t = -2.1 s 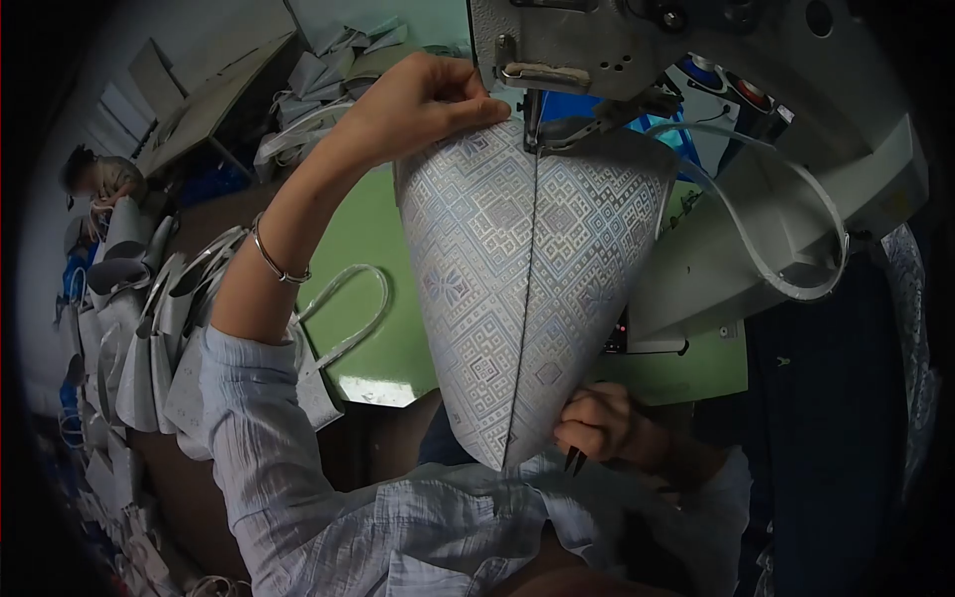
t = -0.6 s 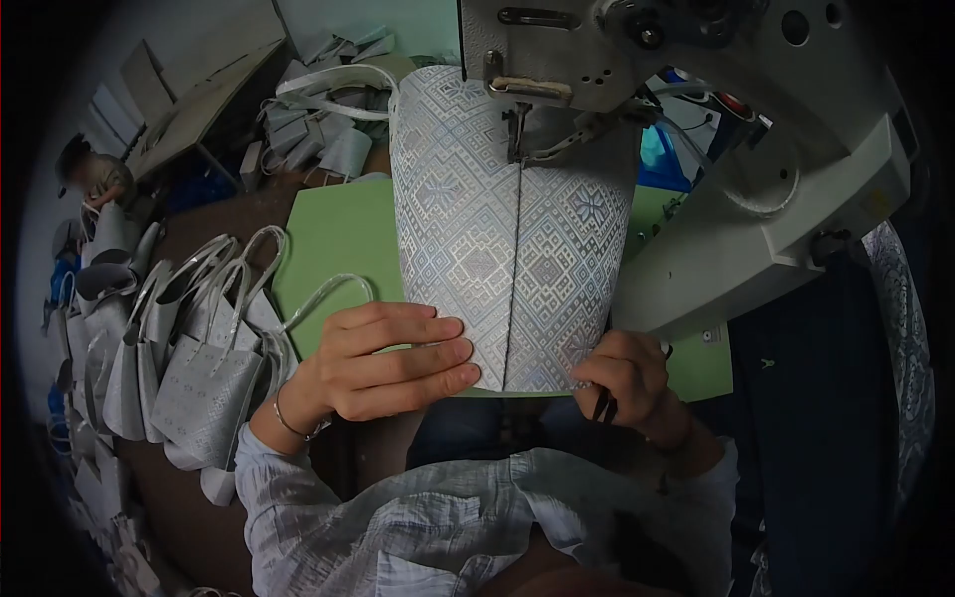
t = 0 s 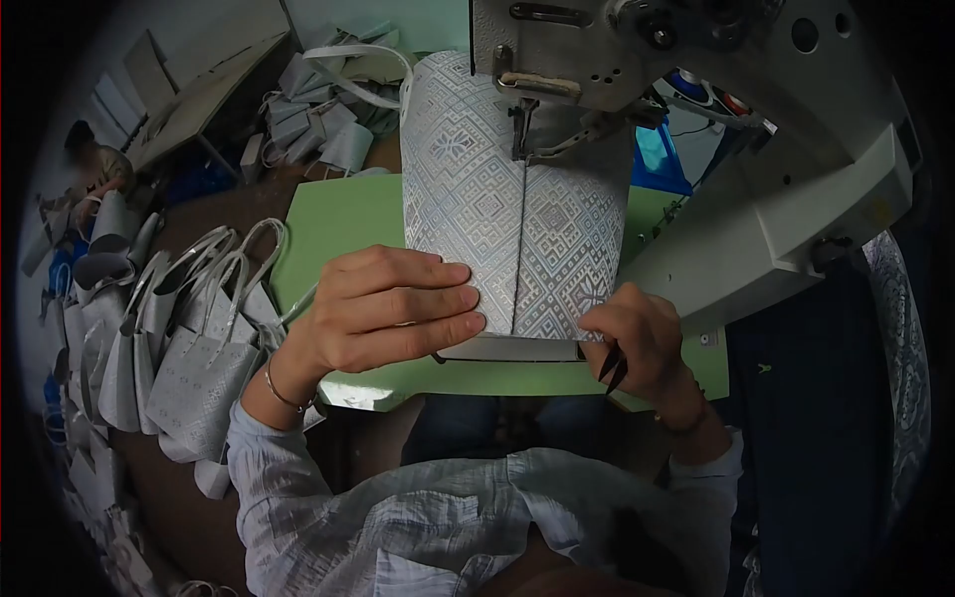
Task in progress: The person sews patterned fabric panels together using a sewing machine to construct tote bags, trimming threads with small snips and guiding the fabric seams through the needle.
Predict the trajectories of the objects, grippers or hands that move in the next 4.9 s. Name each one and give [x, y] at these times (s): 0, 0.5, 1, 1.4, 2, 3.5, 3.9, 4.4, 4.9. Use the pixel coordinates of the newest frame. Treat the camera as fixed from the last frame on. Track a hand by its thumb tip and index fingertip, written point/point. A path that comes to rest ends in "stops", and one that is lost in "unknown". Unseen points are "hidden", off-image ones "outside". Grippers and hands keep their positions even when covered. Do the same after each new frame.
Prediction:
silver patterned tote bag: [516, 206] [516, 183] [512, 162] [510, 162] [514, 182] [508, 199] [547, 213] stops
silver patterned tote bag: [261, 313] [261, 313] [261, 313] [261, 313] [261, 313] [261, 313] [261, 313] [278, 410] [316, 370]
small black thread snips: [613, 367] [625, 326] [629, 278] [628, 245] [625, 199] [585, 235] [623, 291] [595, 322] [616, 306]
left hand: [457, 322]/[478, 320] [459, 279]/[486, 266] [460, 232]/[488, 221] [459, 195]/[483, 186] [458, 164]/[488, 154] [460, 226]/[464, 184] [334, 387]/[308, 371] [245, 443]/[249, 443] [227, 381]/[230, 375]
right hand: [591, 329]/[591, 318] [601, 293]/[602, 275] [611, 252]/[606, 233] [608, 231]/[603, 205] [608, 189]/[599, 159] [579, 228]/[559, 188] [599, 280]/[598, 276] [576, 317]/[579, 311] [607, 306]/[605, 291]

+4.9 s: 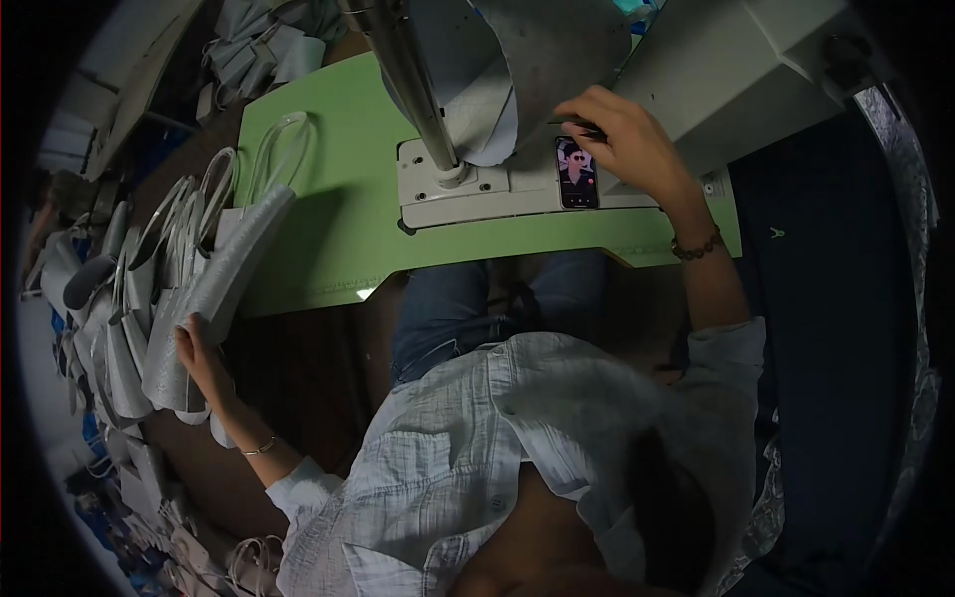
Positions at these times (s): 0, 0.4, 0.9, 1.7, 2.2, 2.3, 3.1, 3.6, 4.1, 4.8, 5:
silver patterned tote bag: [231, 272] [277, 288] outside [156, 575] hidden hidden [96, 334] [181, 179] [285, 128] [447, 169] [446, 169]
small black thread snips: [585, 130] [597, 130] [547, 77] outside outside outside outside outside outside outside [562, 5]
left hand: [190, 321]/[193, 314] [125, 236]/[135, 221] [412, 109]/[395, 118] outside outside outside outside outside outside outside [449, 0]/outside
right hand: [574, 130]/[567, 113] [540, 111]/[520, 89] [453, 115]/[470, 121] outside/[529, 16] outside/[537, 19] outside/[523, 14] outside/[519, 1] outside outside outside [506, 7]/outside

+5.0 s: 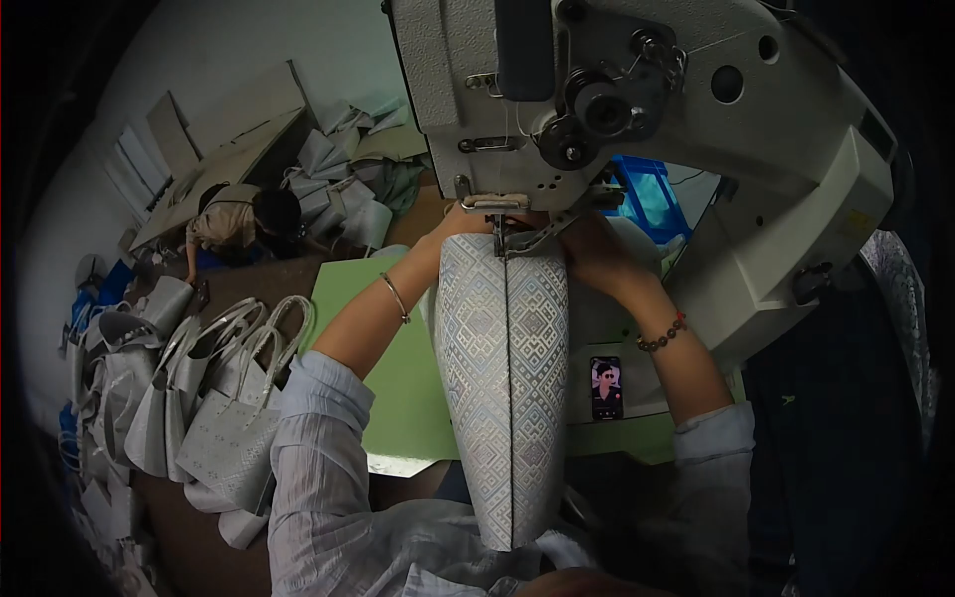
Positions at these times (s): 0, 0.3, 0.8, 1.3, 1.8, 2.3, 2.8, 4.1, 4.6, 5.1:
silver patterned tote bag: [504, 366] [494, 371] [494, 371] [436, 397] [482, 375] [476, 376] [501, 458] [459, 397] [403, 410] [401, 411]
small black thread snips: [583, 251] [576, 256] hidden hidden hidden [610, 468] hidden hidden hidden hidden
left hand: [510, 231]/[521, 217] [457, 180]/[451, 177] [430, 407]/[395, 272] [432, 583]/[474, 556] [455, 552]/[493, 525] [436, 560]/[489, 508] outside/[457, 494] [456, 505]/[449, 489] [373, 541]/[345, 519] [355, 550]/[313, 516]
right hand: [549, 247]/[532, 226] [562, 256]/[553, 226] [542, 383]/[536, 370] [455, 412]/[441, 403] [531, 366]/[521, 352] [589, 471]/[577, 431] [516, 407]/[510, 396] [495, 364]/[480, 357] [462, 393]/[448, 384] [434, 408]/[407, 404]

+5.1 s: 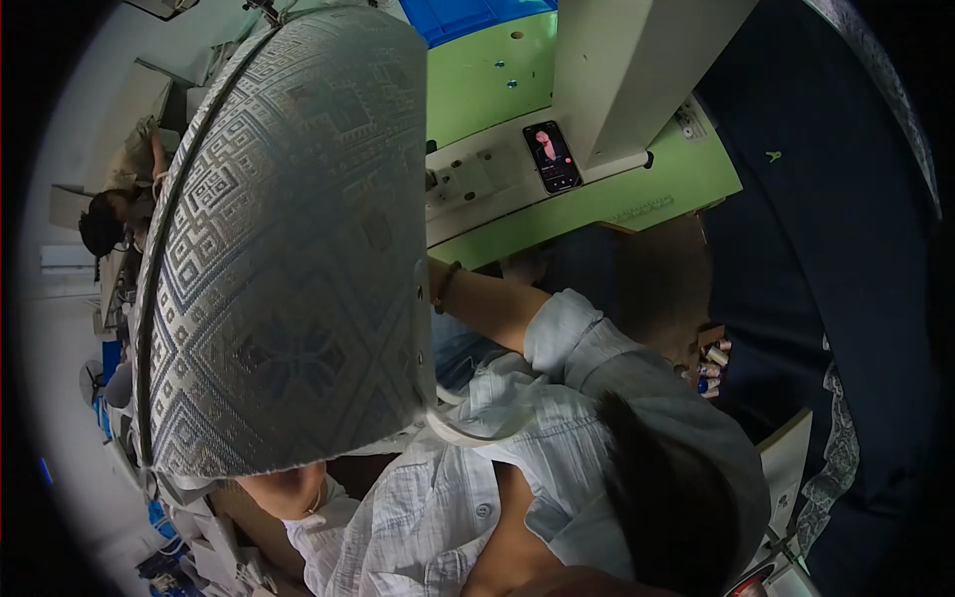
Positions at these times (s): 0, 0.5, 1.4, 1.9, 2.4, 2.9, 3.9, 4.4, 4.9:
silver patterned tote bag: [284, 254] [317, 243] [366, 213] [341, 163] [339, 172] [334, 157] [299, 128] [281, 119] [277, 105]
small black thread snips: hidden hidden hidden [508, 261] [531, 300] [514, 288] [483, 254] [469, 207] [461, 153]
left hand: [290, 439]/[204, 414] [313, 407]/[272, 375] [402, 321]/[366, 279] [390, 287]/[289, 239] [383, 386]/[386, 376] [362, 367]/[359, 365] [305, 305]/[299, 302] [271, 264]/[270, 249] [251, 217]/[251, 200]
right hand: [361, 244]/[339, 256] [359, 246]/[345, 234] [473, 72]/[441, 88] [455, 315]/[450, 220] [491, 280]/[459, 294] [474, 288]/[441, 288] [435, 213]/[390, 205] [428, 178]/[369, 156] [419, 150]/[357, 107]

